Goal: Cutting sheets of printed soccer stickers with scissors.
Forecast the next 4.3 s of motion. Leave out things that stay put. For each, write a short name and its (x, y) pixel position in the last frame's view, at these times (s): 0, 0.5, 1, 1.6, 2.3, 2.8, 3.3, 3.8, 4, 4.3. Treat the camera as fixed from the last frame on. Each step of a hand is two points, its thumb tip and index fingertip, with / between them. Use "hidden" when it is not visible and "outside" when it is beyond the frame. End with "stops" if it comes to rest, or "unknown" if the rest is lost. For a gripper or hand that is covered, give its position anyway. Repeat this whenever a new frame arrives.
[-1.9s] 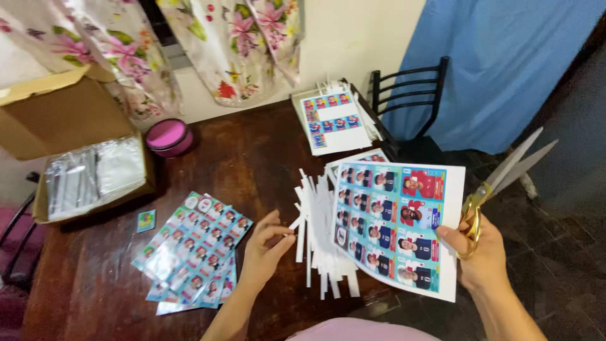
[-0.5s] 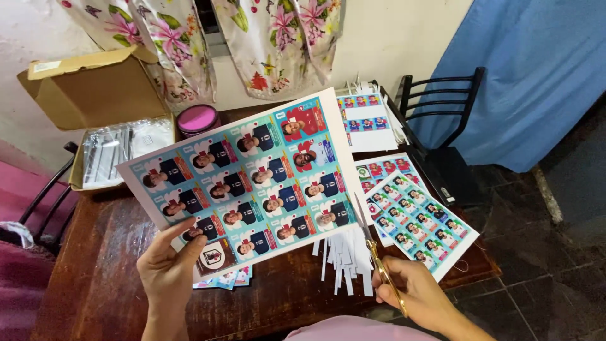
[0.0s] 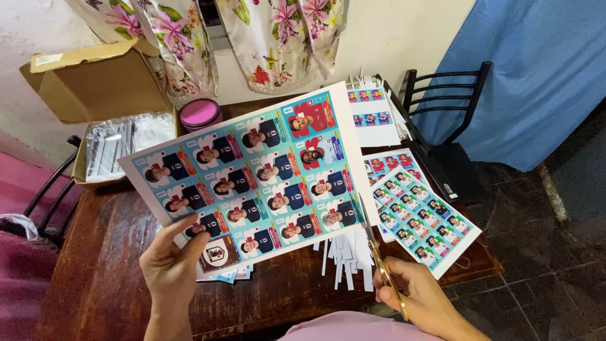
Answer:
sticker sheet of players in navy jerseys: (251, 182) (255, 181) (255, 181) (252, 179) (251, 181) (249, 186) (274, 215) (271, 214) stops
left hand: (204, 237)/(194, 219) (204, 238)/(195, 219) (202, 238)/(192, 218) (200, 237)/(190, 219) (199, 238)/(189, 219) (199, 238)/(190, 219) (215, 253)/(213, 233) (215, 258)/(210, 238) stops
right hand: (381, 292)/(378, 287) (383, 292)/(379, 287) (383, 295)/(380, 288) (380, 293)/(380, 291) (374, 294)/(383, 295) (372, 295)/(382, 298) (381, 289)/(370, 290) (371, 288)/(372, 288) stops

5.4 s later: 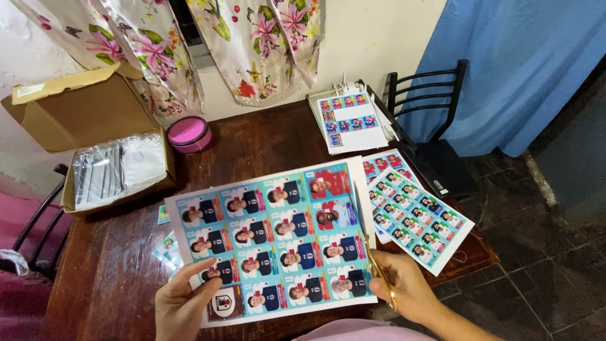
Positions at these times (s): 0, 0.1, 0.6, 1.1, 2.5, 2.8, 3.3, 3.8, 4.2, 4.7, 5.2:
sticker sheet of players in navy jerseys: (273, 242) (276, 247) (275, 246) (277, 243) (275, 246) (280, 251) (284, 251) (284, 252) (286, 252) (248, 247) (275, 246)
gold-handled scissors: (365, 241) (368, 241) (368, 239) (371, 241) (365, 240) (369, 236) (371, 237) (365, 236) (354, 235) (365, 209) (316, 192)
left hand: (216, 283)/(214, 263) (219, 285)/(216, 266) (219, 284)/(217, 265) (220, 283)/(217, 263) (220, 285)/(217, 267) (224, 288)/(222, 269) (228, 287)/(228, 268) (231, 285)/(228, 267) (238, 281)/(236, 264) (209, 279)/(205, 262) (217, 260)/(220, 254)
right hand: (373, 282)/(355, 267) (372, 278)/(355, 259) (370, 280)/(358, 256) (365, 278)/(363, 266) (361, 276)/(367, 276) (362, 273)/(359, 263) (362, 270)/(362, 262) (357, 265)/(359, 264) (349, 256)/(355, 264) (356, 231)/(366, 239) (322, 230)/(333, 220)

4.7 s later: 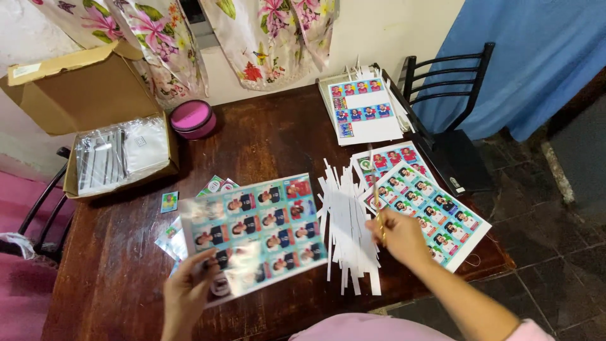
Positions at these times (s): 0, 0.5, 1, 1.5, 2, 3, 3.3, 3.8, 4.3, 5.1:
sticker sheet of players in navy jerseys: (256, 238) (284, 240) (292, 196) (216, 163) (206, 151) (215, 155) stops
gold-handled scissors: (377, 203) (327, 185) (383, 148) (367, 219) (357, 248) (358, 252) (358, 252) (358, 250) (360, 252) (360, 247)
left hand: (215, 268)/(212, 252) (224, 253)/(227, 247) (242, 274)/(237, 258) (213, 244)/(204, 230) (210, 241)/(196, 225) (215, 247)/(202, 231) stops
right hand: (367, 225)/(376, 234) (333, 225)/(344, 215) (356, 193)/(366, 191) (367, 263)/(363, 253) (365, 308)/(365, 290) (369, 311)/(365, 295) (370, 312)/(366, 295) (369, 310)/(364, 291) (377, 312)/(367, 295) (365, 303)/(371, 299)

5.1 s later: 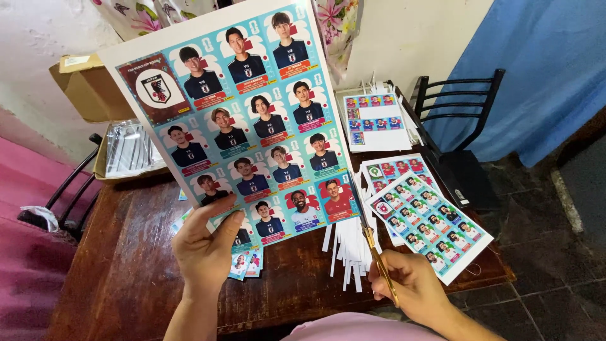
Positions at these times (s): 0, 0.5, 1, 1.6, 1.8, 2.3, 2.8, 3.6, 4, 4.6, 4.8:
sticker sheet of players in navy jerseys: (246, 133) (245, 137) (254, 148) (276, 172) (277, 173) (274, 173) (273, 173) (291, 206) stops
gold-handled scissors: (367, 234) (367, 236) (368, 242) (379, 239) (379, 240) (377, 242) (375, 239) (385, 229) stops
left hand: (239, 216)/(230, 201) (239, 219)/(229, 203) (238, 224)/(232, 207) (258, 245)/(253, 230) (259, 245)/(254, 230) (258, 246)/(253, 232) (260, 244)/(253, 229) (268, 266)/(266, 251) stops
right hand: (369, 284)/(375, 284) (368, 283)/(374, 287) (385, 293)/(378, 291) (381, 288)/(375, 282) (376, 288)/(377, 283) (368, 285)/(379, 285) (367, 280)/(376, 283) (389, 277)/(367, 261) (383, 276)/(371, 267) (368, 272)/(378, 270) (368, 272)/(380, 273)

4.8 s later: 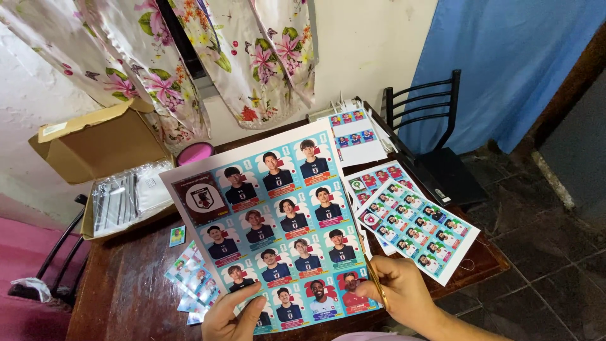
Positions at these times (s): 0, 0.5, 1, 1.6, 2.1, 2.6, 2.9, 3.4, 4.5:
sticker sheet of players in navy jerseys: (274, 234) (277, 246) (282, 260) (283, 256) (283, 257) (286, 257) (289, 255) (279, 257) (261, 200)
gold-handled scissors: (363, 246) (358, 251) (350, 231) (352, 231) (352, 233) (351, 228) (348, 224) (352, 160) (387, 184)
left hand: (261, 302)/(257, 288) (253, 287)/(239, 264) (258, 293)/(247, 271) (259, 292)/(248, 271) (257, 292)/(248, 270) (261, 293)/(254, 273) (266, 285)/(259, 263) (244, 272)/(248, 258) (235, 261)/(231, 248)
right hand: (355, 291)/(368, 289) (356, 292)/(365, 289) (353, 270)/(348, 265) (348, 271)/(348, 262) (344, 271)/(360, 270) (344, 263)/(352, 264) (337, 255)/(349, 261) (343, 205)/(355, 189) (380, 220)/(378, 221)

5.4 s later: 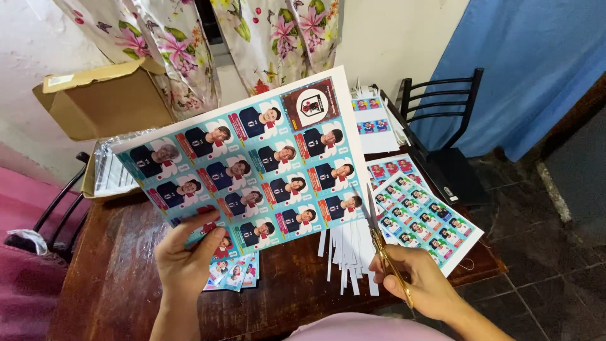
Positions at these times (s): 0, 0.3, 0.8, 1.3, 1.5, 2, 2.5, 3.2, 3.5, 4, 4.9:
sticker sheet of players in navy jerseys: (254, 166) (255, 166) (258, 166) (258, 166) (255, 166) (251, 171) (256, 172) (271, 207) (268, 205) (269, 206) (278, 223)
left hand: (222, 231)/(214, 215) (222, 233)/(215, 218) (224, 234)/(216, 217) (222, 234)/(215, 218) (222, 234)/(214, 218) (220, 233)/(212, 216) (219, 232)/(214, 215) (232, 259)/(231, 243) (231, 259)/(229, 245) (232, 258)/(229, 245) (238, 267)/(238, 254)
right hand: (384, 281)/(377, 272) (384, 283)/(377, 272) (386, 285)/(377, 272) (385, 285)/(377, 271) (379, 283)/(380, 277) (372, 280)/(383, 285) (378, 280)/(384, 285) (381, 273)/(365, 265) (369, 278)/(376, 274) (364, 274)/(375, 274) (372, 266)/(360, 251)

